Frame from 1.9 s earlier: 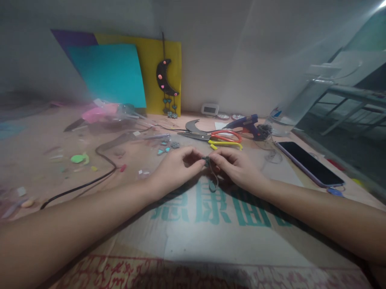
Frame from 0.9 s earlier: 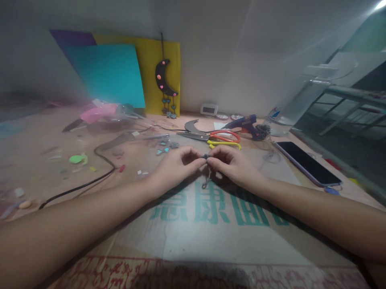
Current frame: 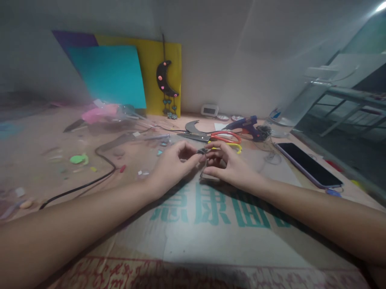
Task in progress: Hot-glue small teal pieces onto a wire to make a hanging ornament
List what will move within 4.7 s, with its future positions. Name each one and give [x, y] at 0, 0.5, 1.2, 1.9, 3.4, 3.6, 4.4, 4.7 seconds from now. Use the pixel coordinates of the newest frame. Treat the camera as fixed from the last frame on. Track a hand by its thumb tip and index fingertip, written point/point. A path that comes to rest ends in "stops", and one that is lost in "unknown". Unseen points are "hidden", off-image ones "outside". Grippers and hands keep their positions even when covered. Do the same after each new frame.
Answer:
small teal flower ornament on wire: [203, 151] [202, 151] [203, 153] [206, 155] [207, 163] stops
left hand: [202, 156]/[196, 158] [200, 156]/[195, 157] [200, 157]/[196, 158] [202, 159]/[198, 160] [204, 165]/[201, 168] stops
right hand: [204, 171]/[208, 150] [209, 159]/[211, 149] [210, 159]/[211, 162] [207, 166]/[206, 177] [209, 161]/[209, 164] [208, 162]/[209, 164] [209, 162]/[208, 167] [207, 165]/[207, 167]

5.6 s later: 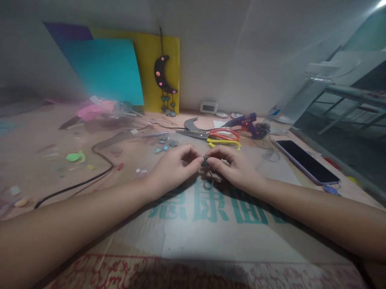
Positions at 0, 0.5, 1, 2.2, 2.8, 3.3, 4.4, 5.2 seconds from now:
small teal flower ornament on wire: [204, 162] [206, 159] [206, 157] [207, 161] [206, 159] [204, 152] [202, 153] [197, 147]
dark blue hot glue gun: [244, 121] [244, 121] [244, 121] [244, 121] [244, 121] [244, 121] hidden [240, 150]
left hand: [202, 160]/[200, 163] [204, 159]/[202, 161] [201, 158]/[199, 161] [202, 161]/[199, 165] [201, 159]/[198, 163] [199, 153]/[196, 156] [197, 153]/[193, 157] [194, 149]/[190, 153]
right hand: [208, 159]/[206, 161] [209, 158]/[209, 162] [210, 151]/[208, 158] [209, 153]/[208, 162] [210, 150]/[209, 159] [207, 166]/[205, 174] unknown

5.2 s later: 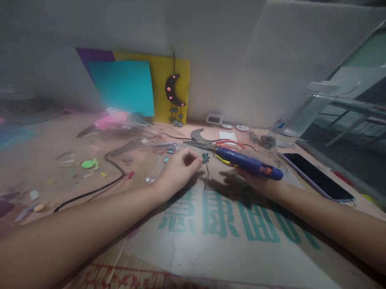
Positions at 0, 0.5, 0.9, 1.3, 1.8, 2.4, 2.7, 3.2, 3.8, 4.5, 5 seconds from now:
dark blue hot glue gun: [247, 163] [238, 169] [238, 165] [238, 166] [238, 166] [238, 165] [238, 165] [238, 165] [249, 153] [251, 141] [252, 134]
right hand: [230, 169]/[230, 161] [227, 176]/[229, 172] [228, 173]/[228, 165] [228, 172]/[229, 167] [229, 172]/[232, 171] [229, 171]/[238, 172] [229, 170]/[237, 173] [229, 170]/[236, 173] [238, 160]/[236, 159] unknown

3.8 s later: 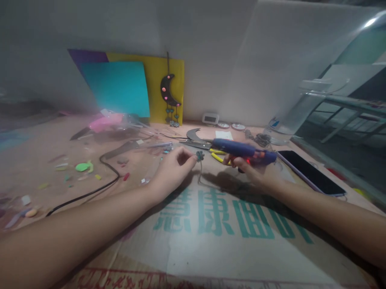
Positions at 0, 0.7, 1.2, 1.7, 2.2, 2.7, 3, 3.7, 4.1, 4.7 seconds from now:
small teal flower ornament on wire: [200, 156] [203, 160] [203, 160] [207, 161] [208, 163] [208, 167] [208, 169] stops
dark blue hot glue gun: [242, 151] [245, 139] [246, 133] stops
left hand: [196, 157]/[192, 161] [200, 160]/[195, 165] [199, 160]/[195, 165] [202, 163]/[198, 166] [203, 164]/[200, 168] [203, 167]/[201, 171] [205, 169]/[202, 174] stops

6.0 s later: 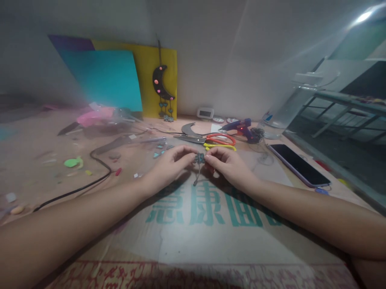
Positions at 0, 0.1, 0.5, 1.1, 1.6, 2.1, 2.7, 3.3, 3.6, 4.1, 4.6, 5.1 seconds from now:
small teal flower ornament on wire: [200, 158] [198, 161] [197, 164] [199, 165] [201, 160] [201, 163] [198, 154] [199, 154] [193, 148] [184, 138] [185, 139] [191, 145]
scissors with red and yellow handles: [205, 141] [205, 141] [205, 141] [205, 141] [205, 141] [205, 141] [206, 141] [207, 140] [222, 132] [225, 140] [226, 143] [225, 143]
left hand: [196, 155]/[197, 156] [196, 153]/[195, 159] [197, 156]/[192, 164] [199, 159]/[194, 167] [198, 159]/[197, 164] [198, 165]/[195, 168] [195, 156]/[192, 159] [195, 156]/[191, 158] [190, 151]/[188, 155] [182, 142]/[180, 148] [183, 142]/[181, 148] [189, 150]/[186, 155]
right hand: [203, 156]/[208, 162] [202, 158]/[207, 163] [201, 160]/[205, 165] [201, 164]/[203, 166] [202, 158]/[206, 161] [201, 162]/[203, 163] [212, 147]/[209, 144] [222, 146]/[212, 136] [228, 143]/[225, 126] [224, 148]/[229, 134] [230, 147]/[230, 136] [224, 147]/[228, 136]

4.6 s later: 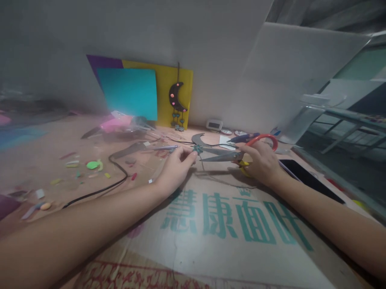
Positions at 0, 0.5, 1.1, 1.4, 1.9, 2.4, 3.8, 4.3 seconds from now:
small teal flower ornament on wire: [198, 149] [204, 156] [205, 154] [206, 155] [206, 156] [207, 158] stops
left hand: [197, 153]/[193, 158] [202, 160]/[198, 165] [202, 158]/[199, 163] [203, 159]/[200, 164] [203, 160]/[199, 165] stops
right hand: [239, 159]/[239, 149] [233, 159]/[238, 149] [233, 160]/[238, 148] [233, 161]/[238, 148] [233, 162]/[237, 151] [232, 163]/[236, 151] [232, 164]/[237, 150] [229, 162]/[232, 148]

